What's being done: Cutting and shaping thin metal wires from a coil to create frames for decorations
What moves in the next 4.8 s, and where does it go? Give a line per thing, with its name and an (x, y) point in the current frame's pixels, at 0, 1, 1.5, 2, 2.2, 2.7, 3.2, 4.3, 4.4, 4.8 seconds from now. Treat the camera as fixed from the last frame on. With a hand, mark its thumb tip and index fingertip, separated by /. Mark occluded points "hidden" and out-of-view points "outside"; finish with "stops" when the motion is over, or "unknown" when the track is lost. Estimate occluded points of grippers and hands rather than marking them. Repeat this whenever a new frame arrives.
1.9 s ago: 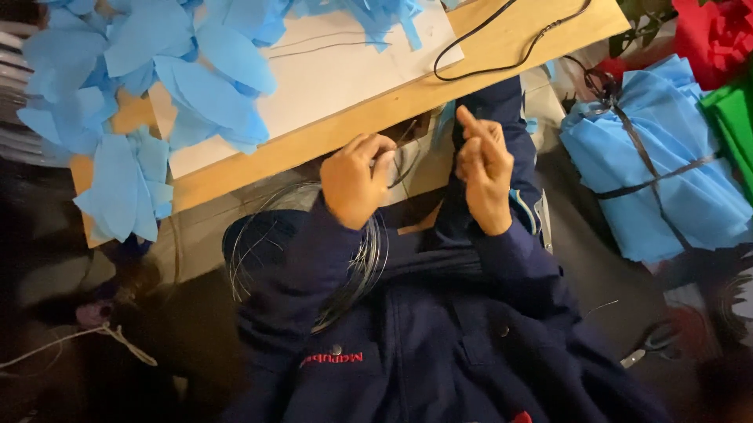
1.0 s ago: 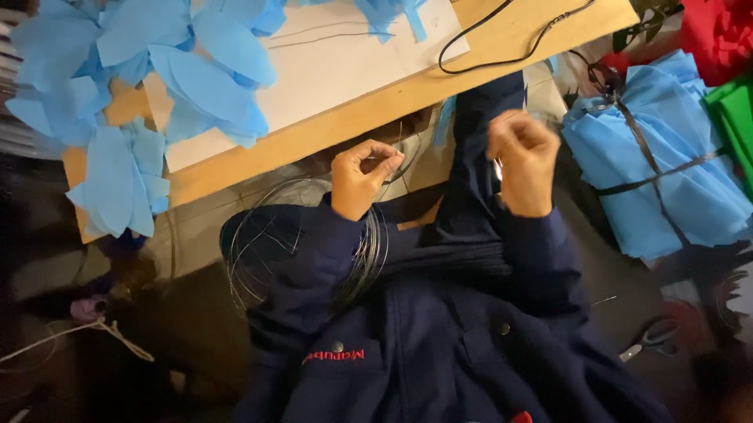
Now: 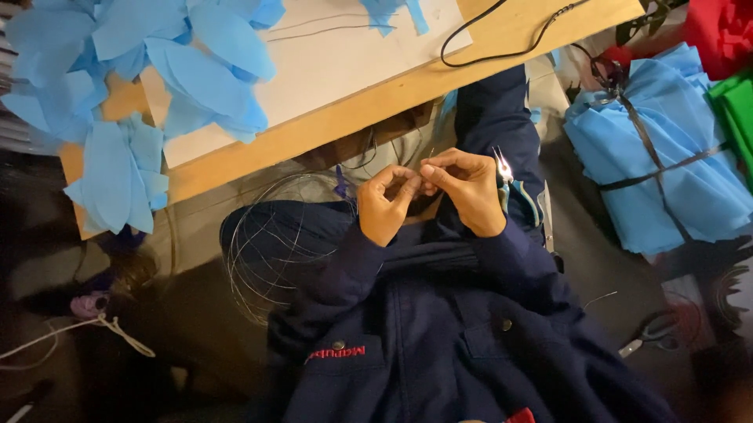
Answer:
coil of thin silver wire: (301, 247) (302, 247) (303, 246) (307, 265) (305, 268) (301, 262) (299, 253) (290, 250) (292, 250) (299, 244)
short piece of silver wire: (428, 162) (430, 164) (410, 168) (340, 157) (319, 154) (396, 141) (403, 147) (395, 150) (390, 148) (353, 145)
left hand: (419, 177)/(421, 181) (420, 181)/(421, 186) (409, 181)/(411, 179) (342, 152)/(346, 157) (313, 146)/(322, 157) (382, 131)/(389, 139) (388, 136)/(394, 145) (417, 157)/(419, 155) (422, 160)/(421, 161) (382, 144)/(386, 150)
right hand: (424, 169)/(428, 165) (425, 168)/(428, 167) (412, 166)/(414, 163) (362, 193)/(344, 169) (373, 190)/(368, 161) (456, 177)/(455, 170) (452, 172)/(449, 174) (441, 167)/(432, 168) (437, 167)/(430, 166) (440, 179)/(444, 161)

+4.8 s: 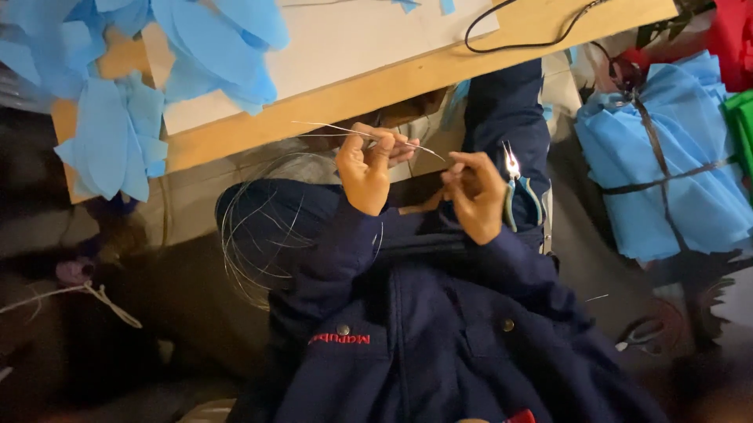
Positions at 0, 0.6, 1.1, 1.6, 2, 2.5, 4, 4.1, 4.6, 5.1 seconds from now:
blue-handled needle-nose pliers: (518, 183) (518, 183) (516, 182) (481, 208) (449, 207) (450, 193) stops
short piece of silver wire: (359, 133) (406, 146) (404, 166) (386, 169) (384, 175) (380, 183) (382, 184) (382, 184) (384, 183) (388, 182)
left hand: (389, 134)/(392, 140) (424, 145)/(428, 146) (420, 160)/(423, 165) (398, 163)/(399, 165) (397, 166)/(400, 169) (394, 175)/(396, 176) (395, 176)/(396, 178) (395, 176)/(397, 178) stops
right hand: (444, 175)/(450, 157) (505, 160)/(485, 155) (494, 210)/(519, 202) (466, 232)/(472, 227) (436, 243)/(432, 226) (425, 219)/(426, 209) (430, 219)/(435, 215) (430, 219)/(436, 215) (432, 217)/(437, 214) (428, 209)/(446, 208)

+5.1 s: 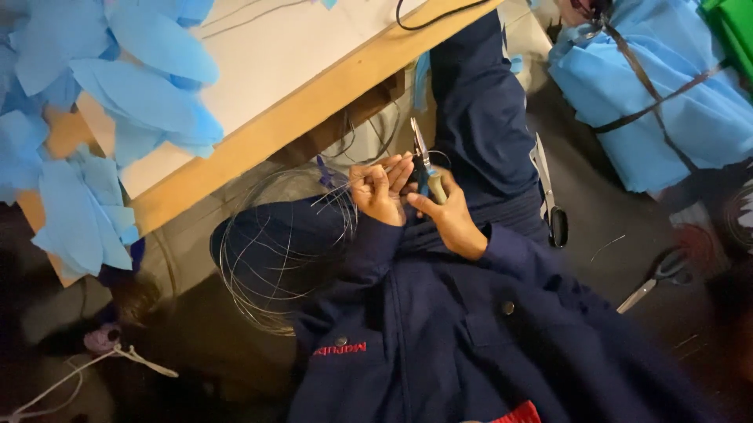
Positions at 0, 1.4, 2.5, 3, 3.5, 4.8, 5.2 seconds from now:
blue-handled needle-nose pliers: (426, 170) (433, 204) (495, 143) (502, 146) stops
coil of thin silver wire: (288, 249) (287, 253) (287, 249) (284, 251) (275, 245) (274, 238) (283, 246)
short piece of silver wire: (362, 176) (414, 149) (426, 164) (422, 161) hidden hidden hidden
short piece of silver wire: hidden (417, 150) (434, 173) (419, 161) outside outside outside
left hand: (374, 168)/(375, 171) (432, 152)/(436, 159) (441, 179)/(439, 180) (444, 193)/(445, 197) (414, 168)/(423, 162) (451, 125)/(458, 120) (537, 75)/(519, 106)
right hand: (408, 195)/(427, 189) (427, 233)/(432, 213) (482, 167)/(491, 155) (423, 166)/(421, 159) outside (452, 105)/(447, 118) (591, 27)/(585, 54)

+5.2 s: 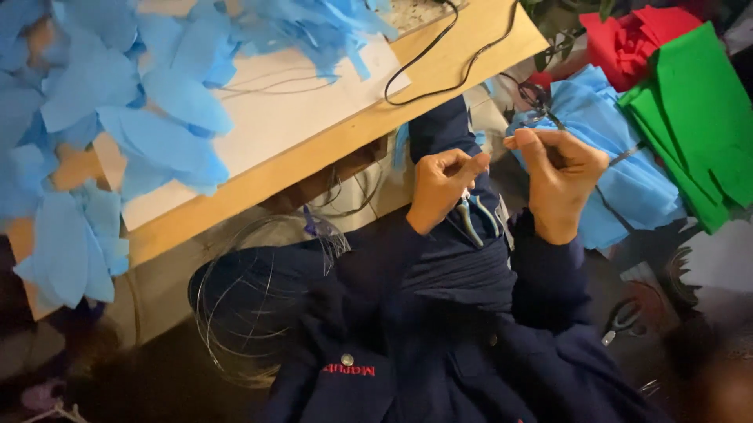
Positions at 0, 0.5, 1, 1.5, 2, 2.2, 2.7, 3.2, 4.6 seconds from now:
short piece of silver wire: hidden hidden hidden (460, 172) (450, 174) (449, 177) (452, 182) (451, 188) (450, 192)
left hand: (487, 158)/(476, 180) (464, 183)/(455, 207) (450, 190)/(446, 203) (431, 182)/(431, 189) (431, 187)/(434, 194) (432, 189)/(436, 196) (438, 198)/(443, 198) (437, 202)/(443, 201) (440, 208)/(445, 208)
right hand: (521, 128)/(519, 146) (497, 139)/(489, 154) (481, 141)/(475, 158) (475, 172)/(467, 158) (445, 179)/(450, 178) (444, 181)/(452, 179) (465, 167)/(467, 164) (467, 169)/(469, 170) (458, 171)/(462, 167)

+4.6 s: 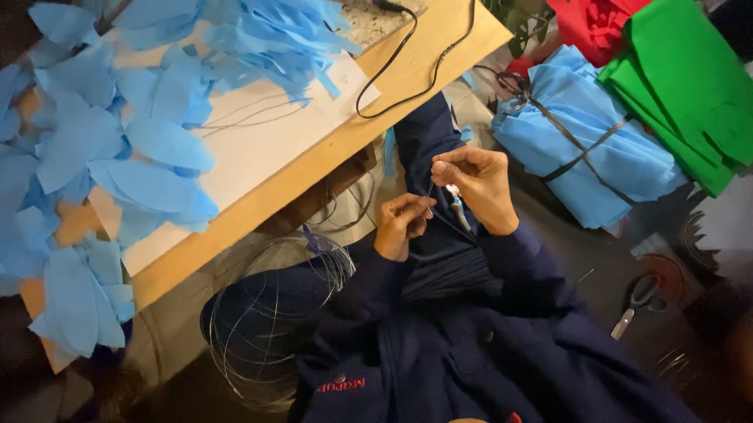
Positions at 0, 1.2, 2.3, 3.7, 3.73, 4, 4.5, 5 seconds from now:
short piece of silver wire: (431, 186) (372, 184) (303, 189) (334, 207) (334, 207) (340, 204) (347, 202) (325, 202)
left hand: (425, 203)/(430, 202) (374, 205)/(365, 206) (286, 186)/(293, 189) (334, 203)/(338, 208) (334, 203)/(338, 208) (357, 203)/(358, 204) (375, 205)/(376, 208) (354, 201)/(356, 204)
right hand: (433, 164)/(437, 160) (374, 172)/(378, 170) (412, 196)/(391, 194) (390, 219)/(392, 222) (390, 219)/(393, 223) (393, 211)/(393, 217) (400, 217)/(395, 217) (400, 230)/(397, 205)

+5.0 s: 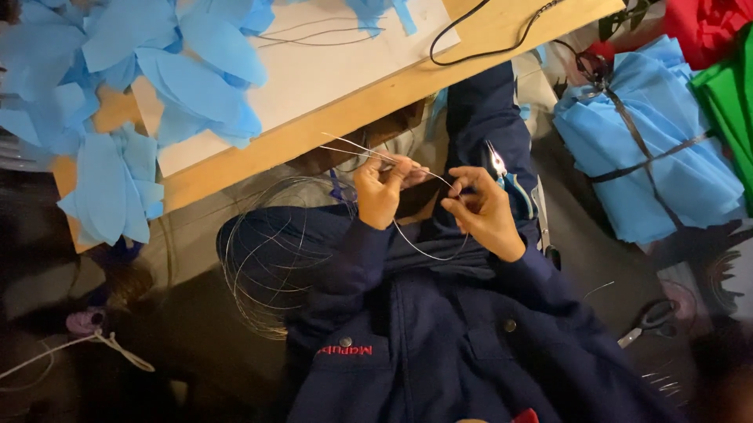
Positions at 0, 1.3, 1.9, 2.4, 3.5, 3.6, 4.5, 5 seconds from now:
blue-handled needle-nose pliers: (506, 180) (506, 180) (509, 174) (522, 178) (466, 207) (463, 203) (454, 188) (456, 186)
short piece of silver wire: (376, 154) (397, 166) (389, 178) (379, 170) (386, 188) (381, 184) (369, 194) (369, 195)
left hand: (407, 160)/(408, 164) (416, 164)/(416, 169) (412, 171)/(415, 176) (401, 167)/(405, 174) (404, 172)/(411, 180) (400, 173)/(406, 180) (391, 181)/(393, 186) (391, 184)/(391, 189)
right hand: (447, 201)/(452, 175) (481, 183)/(464, 178) (489, 190)/(507, 189) (498, 192)/(510, 205) (469, 219)/(462, 233) (461, 220)/(455, 231) (429, 225)/(425, 219) (432, 222)/(434, 216)

